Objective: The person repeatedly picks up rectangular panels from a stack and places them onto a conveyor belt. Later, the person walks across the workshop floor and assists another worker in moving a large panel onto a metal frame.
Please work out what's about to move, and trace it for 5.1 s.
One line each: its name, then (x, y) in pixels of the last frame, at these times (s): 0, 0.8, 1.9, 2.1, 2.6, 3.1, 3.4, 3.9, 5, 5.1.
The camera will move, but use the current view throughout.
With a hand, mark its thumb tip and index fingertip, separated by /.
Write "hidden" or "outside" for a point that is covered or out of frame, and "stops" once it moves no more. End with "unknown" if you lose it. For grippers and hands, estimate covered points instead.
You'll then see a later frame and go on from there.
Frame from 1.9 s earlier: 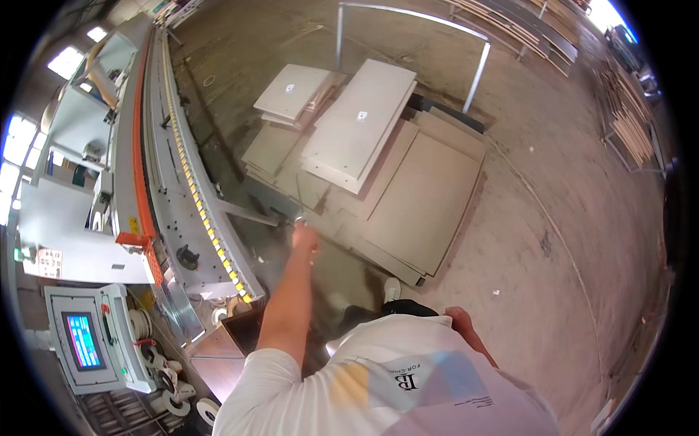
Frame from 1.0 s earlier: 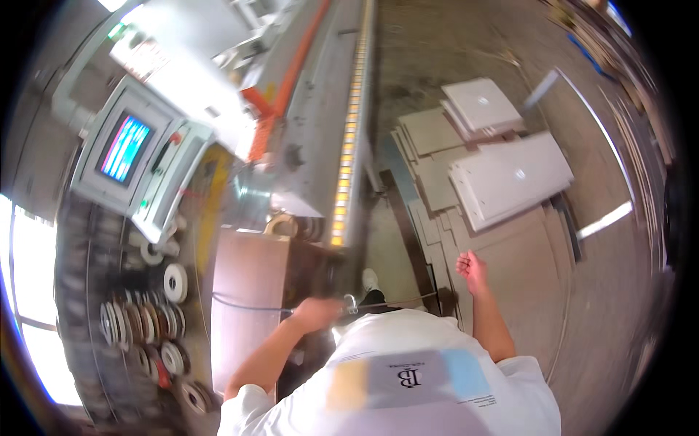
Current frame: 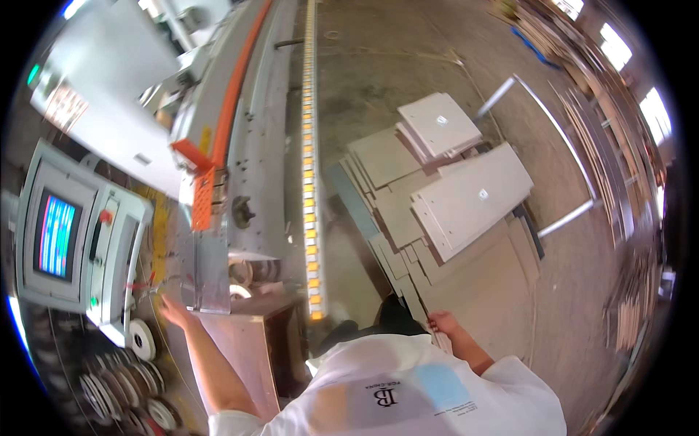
long beige panel: (474, 199) (476, 182) (489, 210) (506, 213) (524, 213) (383, 210) (324, 236) (294, 242) (302, 40) (302, 40)
left hand: (163, 294)/(163, 297) (376, 329)/(373, 323) (378, 280)/(376, 277) (425, 258)/(425, 263) (473, 246)/(480, 247) (390, 254)/(387, 244) (334, 292)/(329, 293) (277, 286)/(255, 295) (309, 239)/(305, 233) (337, 265)/(331, 259)
right hand: (430, 317)/(429, 322) (450, 230)/(462, 247) (454, 285)/(453, 286) (480, 312)/(481, 312) (538, 329)/(535, 321) (484, 231)/(472, 235) (432, 222)/(426, 227) (403, 258)/(409, 250) (425, 231)/(422, 237) (430, 229)/(429, 234)

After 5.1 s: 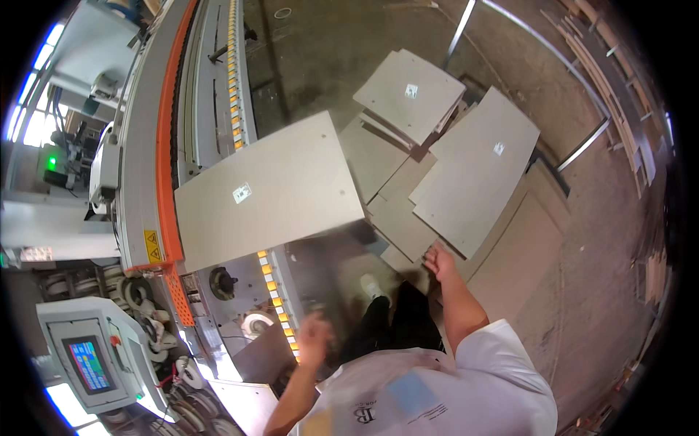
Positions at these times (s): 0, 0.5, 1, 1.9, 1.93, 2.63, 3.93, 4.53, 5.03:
long beige panel: (478, 172) (477, 179) (516, 278) (401, 237) (389, 239) (272, 314) (235, 40) stops
left hand: (325, 326)/(320, 316) (348, 348)/(346, 338) (440, 279)/(441, 283) (407, 294)/(403, 274) (402, 297)/(397, 278) (284, 342)/(265, 348) (283, 285)/(268, 275) stops
right hand: (436, 241)/(434, 249) (446, 249)/(441, 251) (504, 355)/(499, 356) (515, 299)/(504, 294) (513, 293)/(502, 288) (407, 295)/(415, 290) (467, 390)/(468, 389) (462, 395)/(462, 396) (477, 367)/(480, 369)

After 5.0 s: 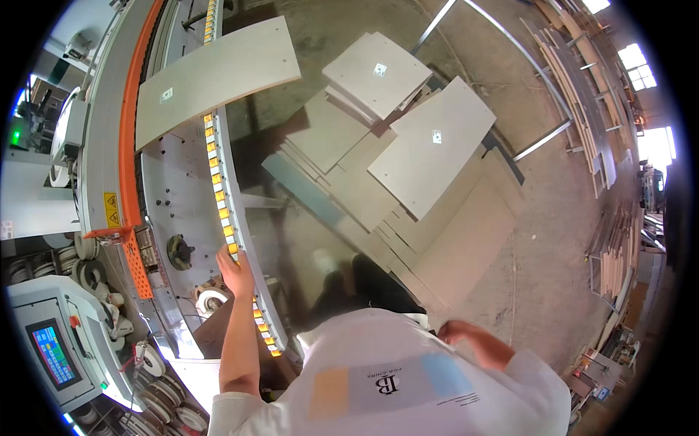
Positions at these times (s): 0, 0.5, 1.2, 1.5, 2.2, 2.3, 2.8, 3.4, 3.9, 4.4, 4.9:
long beige panel: (434, 144) (435, 139) (443, 188) (482, 232) (425, 226) (378, 224) (259, 270) (214, 305) (214, 230) outside outside
left hand: (240, 254)/(226, 246) (235, 260)/(216, 254) (250, 254)/(231, 242) (384, 235)/(382, 235) (406, 268)/(409, 250) (383, 269)/(384, 250) (303, 315)/(307, 312) (240, 317)/(223, 320) (218, 272)/(199, 276) (235, 246)/(217, 246) (234, 251)/(218, 254)
right hand: (437, 338)/(440, 341) (394, 194)/(387, 198) (415, 278)/(413, 280) (464, 317)/(460, 319) (481, 309)/(470, 294) (472, 288)/(459, 277) (388, 236)/(383, 235) (345, 247)/(352, 236) (331, 199)/(333, 198) (409, 189)/(411, 196) (427, 169)/(433, 177)

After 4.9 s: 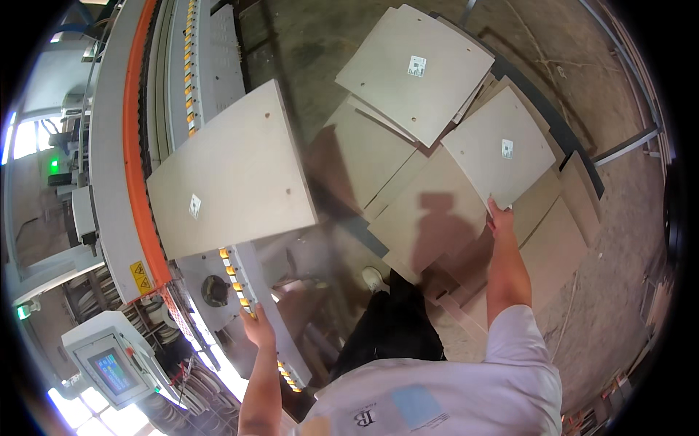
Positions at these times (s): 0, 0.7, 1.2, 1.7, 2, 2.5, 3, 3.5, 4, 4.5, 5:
square beige panel: (499, 149) (465, 290) (264, 384) (211, 383) (203, 377) (178, 346) (160, 290) (79, 261) stops
square beige panel: (415, 71) (415, 71) (415, 71) (415, 71) (415, 71) (415, 71) (415, 71) (407, 74) (398, 186) (251, 336) (219, 363)
left hand: (258, 306)/(245, 305) (276, 309)/(253, 300) (302, 348)/(313, 335) (273, 359)/(274, 349) (258, 352)/(266, 343) (237, 324)/(243, 315) (240, 300)/(249, 296) (266, 301)/(257, 299) (266, 296)/(257, 294) (272, 321)/(285, 305) (271, 356)/(273, 346)
right hand: (489, 198)/(496, 205) (480, 302)/(484, 288) (395, 349)/(392, 330) (320, 328)/(322, 324) (346, 309)/(348, 304) (411, 281)/(415, 279) (420, 167)/(425, 174) (440, 146)/(443, 149) (431, 232)/(434, 225) (386, 331)/(387, 303) (307, 325)/(308, 314)

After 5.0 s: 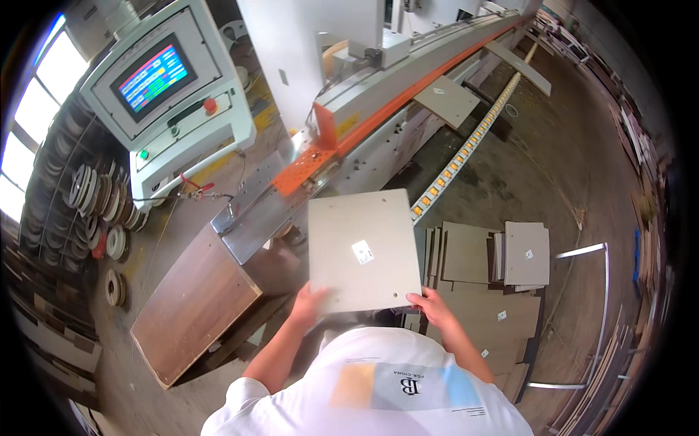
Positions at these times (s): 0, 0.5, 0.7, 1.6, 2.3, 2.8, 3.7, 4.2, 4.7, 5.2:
square beige panel: (363, 251) (294, 229) (308, 217) (470, 87) stops
square beige panel: (526, 253) (526, 253) (526, 253) (526, 253) (517, 265) (519, 272) (404, 255) (317, 237) (318, 217) (359, 185)
left hand: (327, 287)/(330, 282) (291, 269)/(290, 271) (293, 263)/(293, 266) (365, 243)/(357, 241) (373, 253)/(361, 247) (387, 248)/(379, 233) (360, 293)/(359, 280) (301, 277)/(300, 272) (301, 251)/(304, 253) (329, 213)/(334, 217)
right hand: (410, 297)/(407, 293) (421, 304)/(419, 302) (431, 318)/(430, 318) (491, 295)/(486, 296) (487, 299)/(484, 302) (499, 315)/(494, 318) (452, 304)/(466, 319) (419, 304)/(425, 291) (423, 340)/(424, 339) (440, 331)/(435, 335)

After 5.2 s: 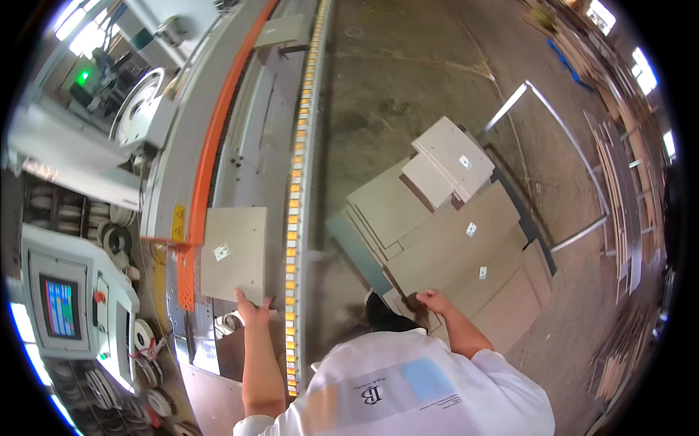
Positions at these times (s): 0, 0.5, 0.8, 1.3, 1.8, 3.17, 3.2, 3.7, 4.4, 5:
square beige panel: (234, 253) (280, 36) (280, 36) (280, 36) (280, 36) (280, 36) (280, 36) (280, 36) (280, 36) hidden
small rectangular beige panel: (453, 157) (453, 157) (454, 157) (458, 181) (433, 226) (213, 318) (215, 314) (214, 272) (224, 210) (224, 210)
small rectangular beige panel: hidden hidden hidden (450, 155) (450, 155) (450, 155) (450, 155) (450, 155) (450, 155) (449, 181)
left hand: (237, 290)/(246, 285) (290, 287)/(275, 285) (289, 289)/(274, 287) (291, 290)/(278, 289) (311, 286)/(293, 273) (236, 338)/(245, 326) (235, 335)/(245, 323) (227, 298)/(240, 286) (295, 272)/(280, 265) (294, 276)/(279, 270)
right hand: (418, 294)/(419, 297) (456, 211)/(464, 216) (462, 188)/(469, 200) (464, 222)/(463, 227) (451, 273)/(451, 269) (401, 308)/(401, 306) (404, 309)/(404, 308) (422, 308)/(423, 309) (452, 224)/(451, 232) (446, 222)/(450, 229)

